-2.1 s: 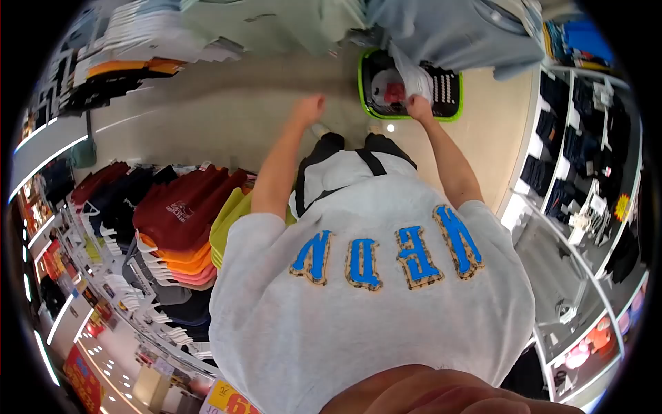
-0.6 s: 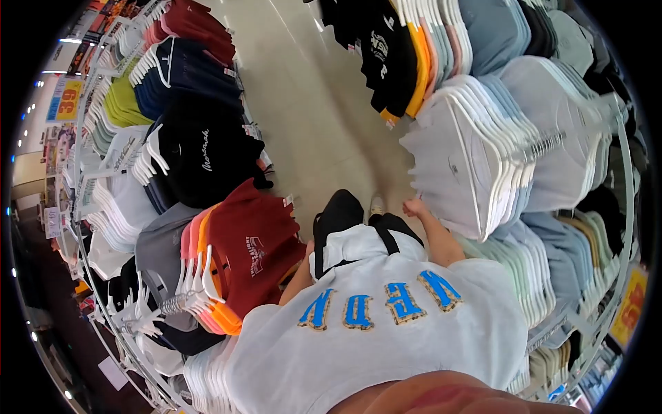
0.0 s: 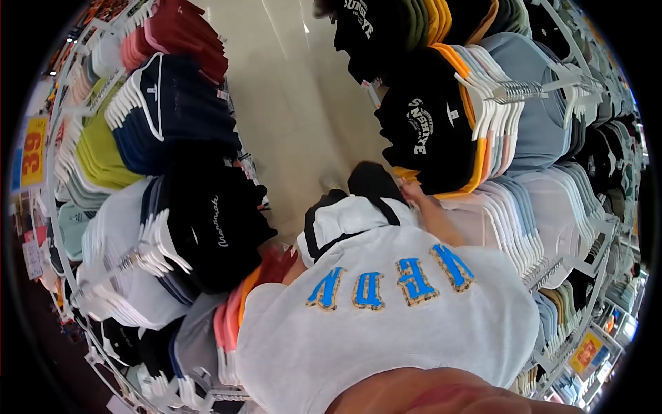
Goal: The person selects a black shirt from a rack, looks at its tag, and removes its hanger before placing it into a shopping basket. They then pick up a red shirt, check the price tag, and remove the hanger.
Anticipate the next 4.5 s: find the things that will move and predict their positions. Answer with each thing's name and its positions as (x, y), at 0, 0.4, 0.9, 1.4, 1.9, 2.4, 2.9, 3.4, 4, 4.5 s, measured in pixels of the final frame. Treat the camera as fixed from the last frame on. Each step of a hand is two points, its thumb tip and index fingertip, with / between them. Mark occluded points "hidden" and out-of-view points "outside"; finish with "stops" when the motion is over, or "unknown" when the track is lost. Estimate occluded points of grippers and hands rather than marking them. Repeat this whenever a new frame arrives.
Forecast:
left hand: (305, 221)/(307, 222) (284, 160)/(286, 162) (267, 86)/(266, 90) (285, 43)/(285, 45) (275, 39)/(274, 42) (289, 31)/(288, 34) (294, 28)/(293, 31) outside outside outside
right hand: (400, 186)/(400, 189) (368, 132)/(368, 135) outside outside outside outside outside outside outside outside

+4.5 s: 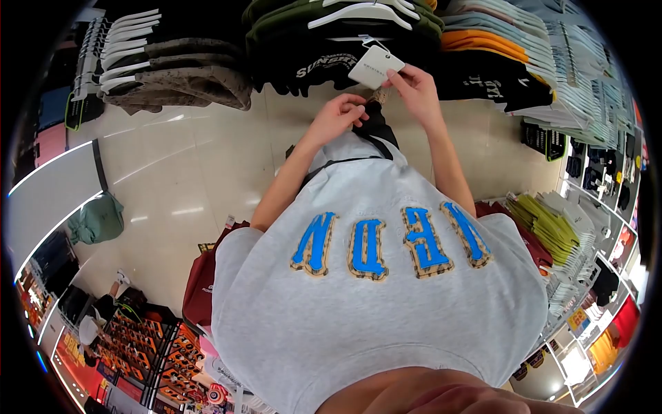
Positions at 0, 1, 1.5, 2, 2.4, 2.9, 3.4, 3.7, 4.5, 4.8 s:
black T-shirt with white print: (323, 64) (323, 64) (331, 60) (363, 80) (360, 102) (343, 118) (349, 126) (354, 120) (349, 117) (334, 131)
white plastic hanger: (364, 11) (364, 11) (361, 14) (379, 26) (348, 87) (358, 107) (377, 110) (361, 97) outside (353, 14)
left hand: (361, 108)/(366, 105) (336, 101)/(343, 97) (310, 94)/(317, 91) (299, 92)/(303, 85) (313, 85)/(286, 62) (285, 107)/(281, 89) (290, 137)/(299, 125) (274, 146)/(285, 134) (319, 149)/(323, 154) (316, 155)/(315, 162)
right hand: (389, 75)/(385, 72) (406, 29)/(408, 22) (390, 40)/(401, 27) (402, 46)/(410, 48) (369, 111)/(380, 115) (386, 134)/(392, 133) (415, 119)/(415, 111) (400, 94)/(404, 93) outside/(409, 20) (391, 21)/(401, 36)

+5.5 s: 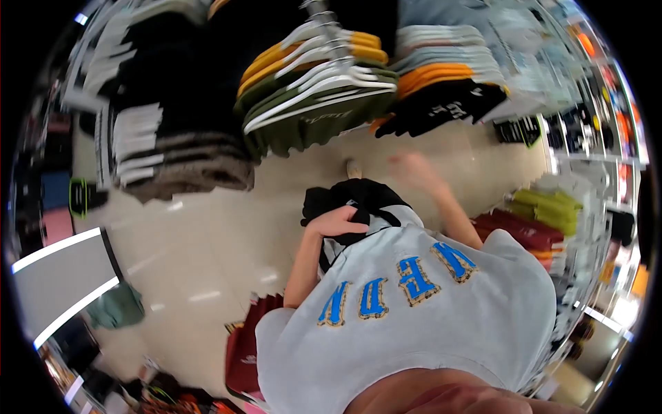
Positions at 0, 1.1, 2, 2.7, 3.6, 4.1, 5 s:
black T-shirt with white print: (346, 202) (527, 185) (564, 169) (570, 163) (571, 134) (575, 146) (580, 156)
left hand: (366, 229)/(360, 229) (534, 164)/(532, 165) (562, 178)/(559, 177) (570, 147)/(568, 148) (573, 142)/(572, 135) (575, 142)/(571, 137) (580, 149)/(577, 145)
right hand: (395, 174)/(392, 165) (529, 199)/(524, 200) (568, 180)/(567, 179) (570, 169)/(570, 164) (574, 140)/(573, 139) (576, 141)/(574, 139) (580, 156)/(579, 149)

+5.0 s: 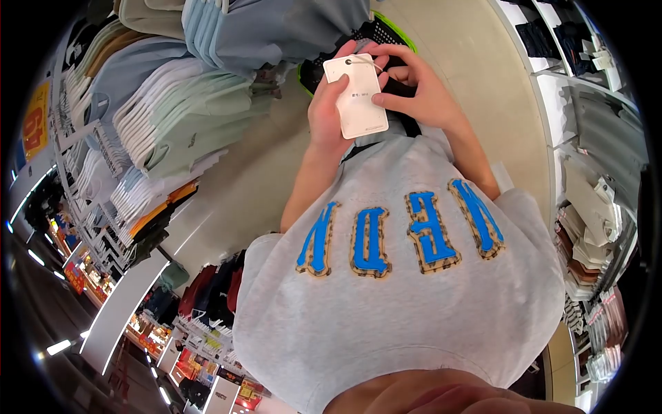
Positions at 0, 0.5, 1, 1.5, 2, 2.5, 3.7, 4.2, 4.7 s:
black T-shirt with white print: (398, 88) (390, 84) (390, 96) (376, 98) (398, 98) (406, 96) (295, 81) (300, 63) (362, 52)
left hand: (345, 75)/(352, 44) (353, 68)/(355, 44) (338, 79)/(354, 69) (327, 94)/(325, 76) (384, 101)/(390, 91) (360, 88)/(358, 71) unknown
right hand: (380, 98)/(374, 54) (367, 102)/(373, 55) (369, 106)/(371, 67) (393, 108)/(380, 72) (413, 116)/(398, 92) (439, 124)/(422, 96) (368, 132)/(351, 104) (357, 85)/(349, 66) (422, 55)/(395, 50)

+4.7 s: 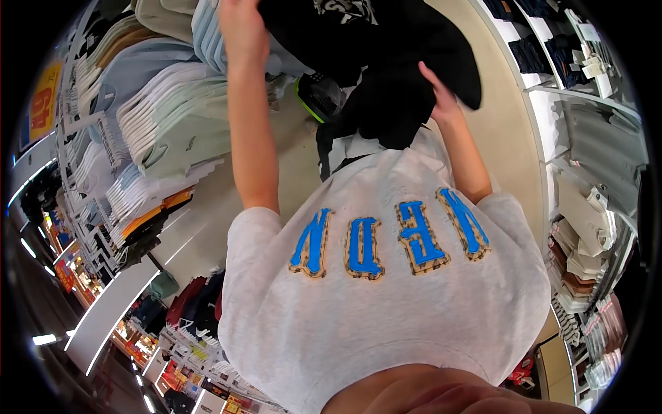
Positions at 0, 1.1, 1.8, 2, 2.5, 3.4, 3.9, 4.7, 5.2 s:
black T-shirt with white print: (383, 57) (370, 86) (358, 84) (359, 82) (351, 96) (331, 83) (324, 85) (316, 92) (336, 126)
left hand: outside (395, 119)/(367, 70) (298, 73)/(297, 76) (309, 76)/(297, 66) (347, 95)/(347, 70) (303, 83)/(331, 80) (327, 99)/(351, 113) (317, 106)/(342, 119) (322, 115)/(339, 109)
right hand: (429, 64)/(407, 59) (399, 69)/(385, 61) (418, 70)/(399, 62) (420, 68)/(400, 59) (406, 59)/(369, 63) (335, 125)/(352, 118) (335, 110)/(335, 123) (325, 117)/(325, 130) (355, 66)/(344, 84)

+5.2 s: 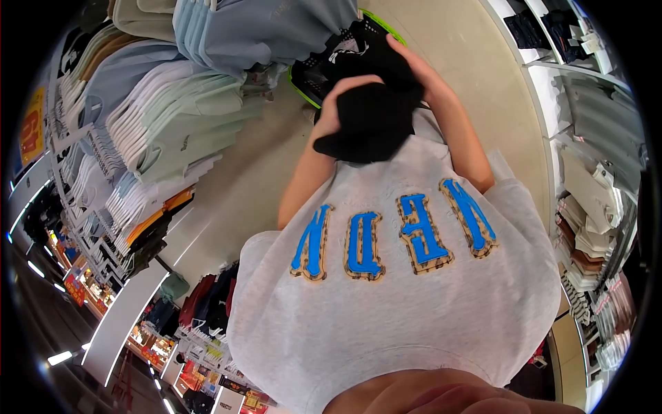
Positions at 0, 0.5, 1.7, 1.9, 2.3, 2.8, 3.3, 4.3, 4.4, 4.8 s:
black T-shirt with white print: (372, 103) (381, 46) (400, 72) (402, 71) (385, 64) (395, 78) (397, 67) (395, 73) (394, 71) (382, 79)
left hand: (359, 91)/(378, 84) (333, 113)/(339, 93) (317, 40)/(323, 47) (310, 34)/(322, 44) (321, 26)/(331, 41) (318, 29)/(335, 39) (357, 70)/(357, 51) (357, 94)/(333, 59) (368, 107)/(341, 59) (318, 87)/(335, 62)
right hand: (389, 39)/(374, 59) (417, 41)/(397, 17) (486, 117)/(489, 123) (492, 119)/(477, 119) (423, 83)/(410, 40) (392, 81)/(387, 82) (425, 49)/(391, 39) (382, 74)/(371, 49) (376, 76)/(369, 52) (385, 67)/(374, 52)

